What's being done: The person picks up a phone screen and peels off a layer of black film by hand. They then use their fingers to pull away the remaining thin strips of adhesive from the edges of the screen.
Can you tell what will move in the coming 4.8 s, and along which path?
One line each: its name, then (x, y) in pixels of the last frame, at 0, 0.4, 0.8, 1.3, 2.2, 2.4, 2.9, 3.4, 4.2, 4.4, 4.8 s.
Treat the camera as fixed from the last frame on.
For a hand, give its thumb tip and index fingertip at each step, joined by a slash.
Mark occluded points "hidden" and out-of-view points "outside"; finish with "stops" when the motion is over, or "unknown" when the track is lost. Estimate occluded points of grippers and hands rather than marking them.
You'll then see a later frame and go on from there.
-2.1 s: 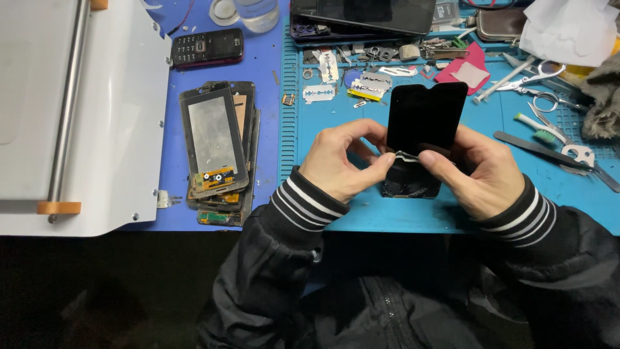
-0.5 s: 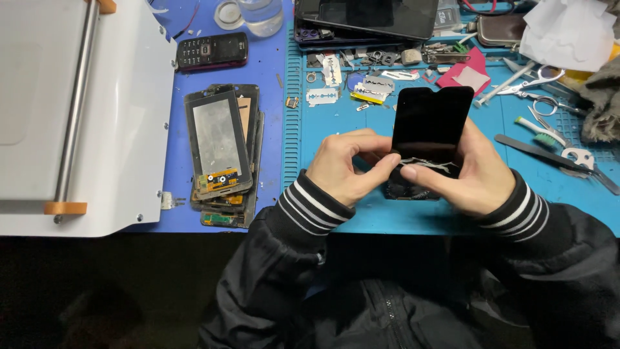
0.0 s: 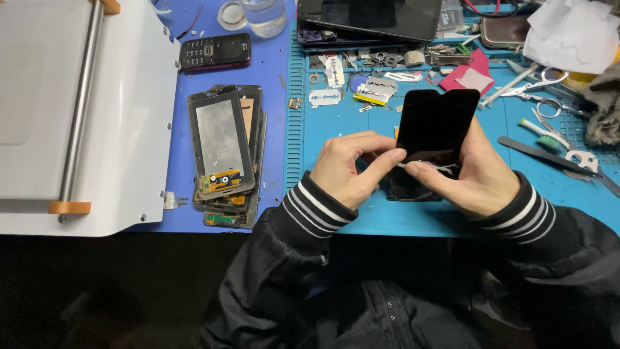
left hand: (405, 153)/(405, 156) (401, 166)/(408, 152) (407, 157)/(394, 168) (408, 161)/(394, 168) (409, 162)/(394, 169) (408, 159)/(393, 168) (409, 161)/(395, 166) (410, 160)/(397, 168) (406, 160)/(394, 168) stops
right hand: (411, 168)/(422, 108) (418, 159)/(427, 108) (422, 174)/(424, 120) (428, 172)/(418, 147) (442, 150)/(444, 154) (432, 167)/(433, 150) (433, 167)/(435, 155) (439, 165)/(446, 167) (452, 174)/(447, 145) (451, 157)/(454, 161) (462, 159)/(450, 148)

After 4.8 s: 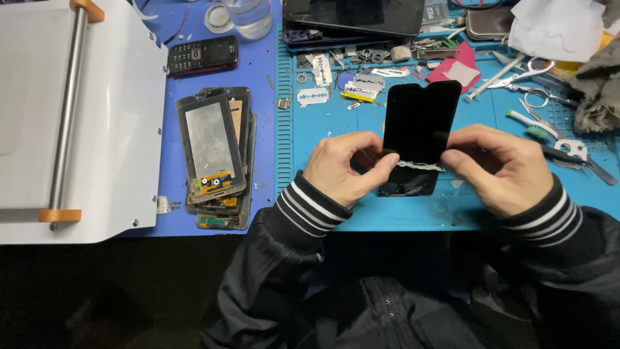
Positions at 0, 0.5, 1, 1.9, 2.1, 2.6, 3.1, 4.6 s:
left hand: (397, 156)/(382, 166) (394, 158)/(381, 167) (394, 158)/(381, 167) (396, 160)/(384, 166) (396, 160)/(384, 166) (395, 161)/(382, 168) (384, 146)/(381, 171) (391, 167)/(385, 170)
right hand: (451, 153)/(439, 144) (443, 168)/(437, 152) (451, 169)/(439, 146) (443, 178)/(439, 174) (431, 157)/(436, 163) (429, 171)/(421, 129) (404, 171)/(409, 120) (410, 160)/(409, 124)

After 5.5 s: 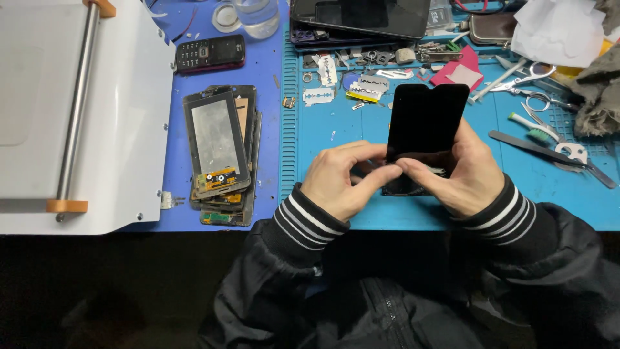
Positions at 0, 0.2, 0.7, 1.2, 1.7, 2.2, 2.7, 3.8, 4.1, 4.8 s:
left hand: (394, 170)/(398, 159) (390, 155)/(393, 163) (402, 168)/(396, 165) (389, 171)/(394, 163) (394, 167)/(397, 158) (401, 162)/(391, 166) (401, 160)/(390, 165) (396, 168)/(394, 161) stops
right hand: (403, 164)/(412, 115) (403, 172)/(413, 128) (402, 166)/(415, 114) (401, 162)/(411, 110) (414, 160)/(415, 113) (417, 175)/(415, 134) (416, 175)/(414, 132) (427, 172)/(422, 137) (431, 163)/(433, 143) (439, 168)/(441, 158)

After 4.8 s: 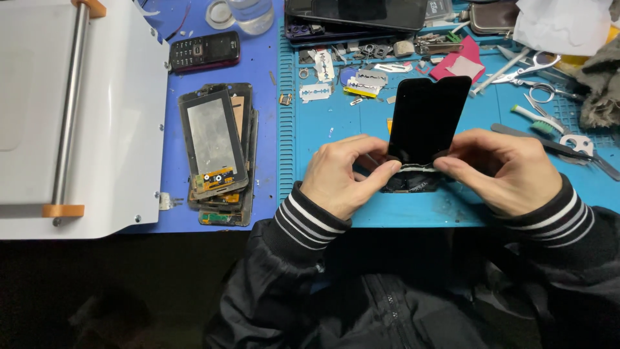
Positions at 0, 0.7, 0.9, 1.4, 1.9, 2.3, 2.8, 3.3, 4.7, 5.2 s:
left hand: (396, 165)/(393, 160) (395, 165)/(393, 161) (395, 164)/(389, 168) (399, 168)/(389, 170) (397, 167)/(389, 167) (394, 167)/(388, 167) (394, 166)/(387, 166) (394, 163)/(387, 171) (400, 168)/(392, 169) (401, 166)/(391, 168)
right hand: (440, 165)/(442, 154) (443, 172)/(441, 159) (443, 176)/(440, 161) (446, 178)/(446, 169) (446, 179)/(444, 169) (438, 169)/(442, 157) (429, 163)/(436, 150) (428, 159)/(433, 152) (421, 177)/(421, 153) (420, 172)/(422, 149)

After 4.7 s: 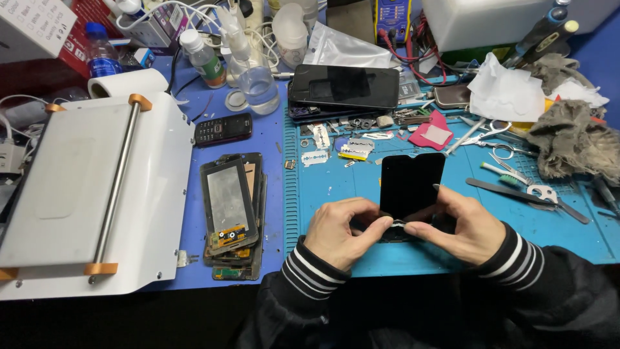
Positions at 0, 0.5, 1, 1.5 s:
right hand: (410, 227)/(407, 206) (408, 223)/(407, 202) (406, 227)/(406, 203) (425, 229)/(411, 187)

